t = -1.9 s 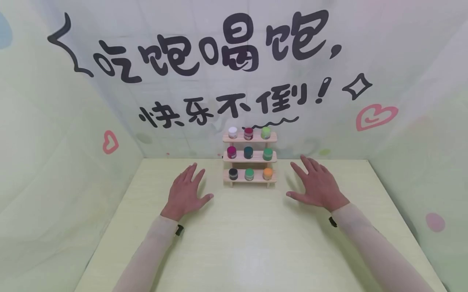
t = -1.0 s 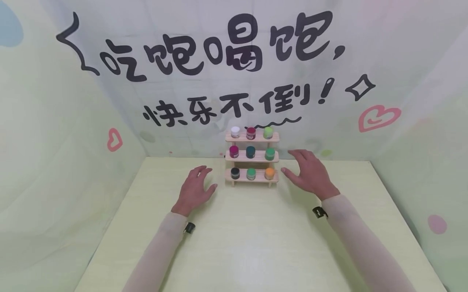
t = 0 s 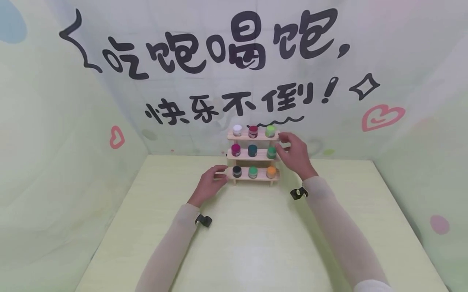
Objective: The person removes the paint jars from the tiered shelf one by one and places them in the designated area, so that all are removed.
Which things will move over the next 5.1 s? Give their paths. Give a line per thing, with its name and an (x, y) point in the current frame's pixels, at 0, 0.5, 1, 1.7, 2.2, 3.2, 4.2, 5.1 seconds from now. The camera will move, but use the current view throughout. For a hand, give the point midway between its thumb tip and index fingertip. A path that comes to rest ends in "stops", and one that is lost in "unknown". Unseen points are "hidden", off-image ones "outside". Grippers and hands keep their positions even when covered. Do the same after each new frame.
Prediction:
light green paint jar: (271, 131) (271, 131) (270, 131) (278, 135) (286, 141) (305, 169) (305, 194) (305, 193)
right hand: (279, 139) (276, 131) (272, 128) (278, 131) (287, 138) (307, 167) (308, 194) (308, 189)

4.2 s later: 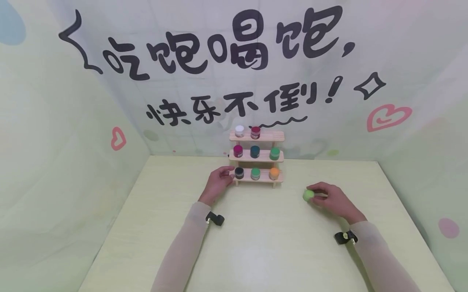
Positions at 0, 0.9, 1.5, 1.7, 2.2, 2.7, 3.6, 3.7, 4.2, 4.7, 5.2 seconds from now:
dark red paint jar: (255, 132) (255, 132) (255, 132) (255, 132) (255, 132) (255, 132) (256, 131) (256, 131) (259, 133) (267, 136) (280, 145)
right hand: (311, 196) (312, 190) (308, 175) (303, 170) (293, 153) (277, 137) (255, 130) (254, 131) (256, 131) (266, 135) (278, 144)

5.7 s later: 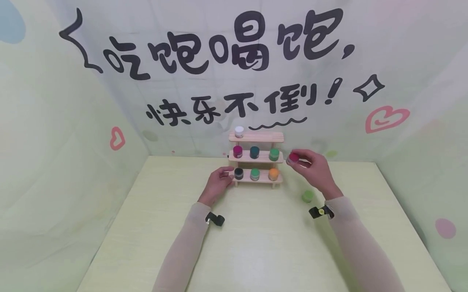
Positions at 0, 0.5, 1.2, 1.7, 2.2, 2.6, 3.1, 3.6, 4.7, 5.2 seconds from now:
dark red paint jar: (292, 159) (305, 172) (319, 189) (325, 197) stops
right hand: (292, 158) (306, 172) (319, 188) (326, 197) (327, 197) (327, 197) (330, 187) (317, 173) (277, 144) (257, 135)

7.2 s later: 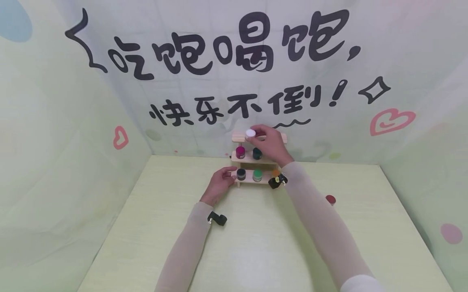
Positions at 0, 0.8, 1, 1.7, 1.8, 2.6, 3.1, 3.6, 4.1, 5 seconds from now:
white paint jar: (250, 135) (271, 145) (275, 149) (291, 166) (293, 169) (321, 181) (334, 190) (347, 199) (349, 205) (345, 205)
right hand: (249, 133) (271, 143) (276, 147) (291, 165) (295, 168) (322, 182) (337, 189) (350, 199) (351, 206) (353, 197)

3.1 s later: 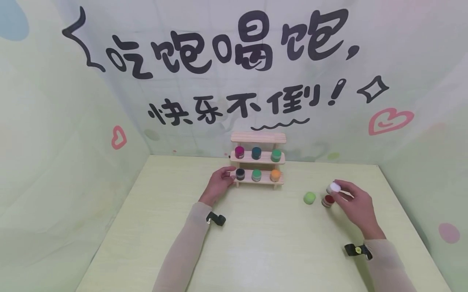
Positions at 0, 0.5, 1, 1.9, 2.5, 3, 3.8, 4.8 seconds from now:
white paint jar: (333, 189) (346, 198) (348, 205) stops
right hand: (336, 188) (349, 198) (350, 205) (352, 196) (343, 182) (329, 174) (300, 161) (279, 153)

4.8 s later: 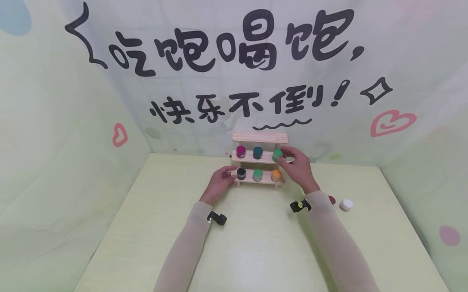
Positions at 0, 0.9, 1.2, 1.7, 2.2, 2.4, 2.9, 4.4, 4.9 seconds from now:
green paint jar: (277, 155) (283, 159) (290, 165) (296, 175) (304, 190) (309, 195) (313, 207) (314, 214) (314, 214)
right hand: (281, 153) (284, 157) (290, 162) (298, 173) (305, 189) (310, 195) (315, 206) (318, 205) (311, 194)

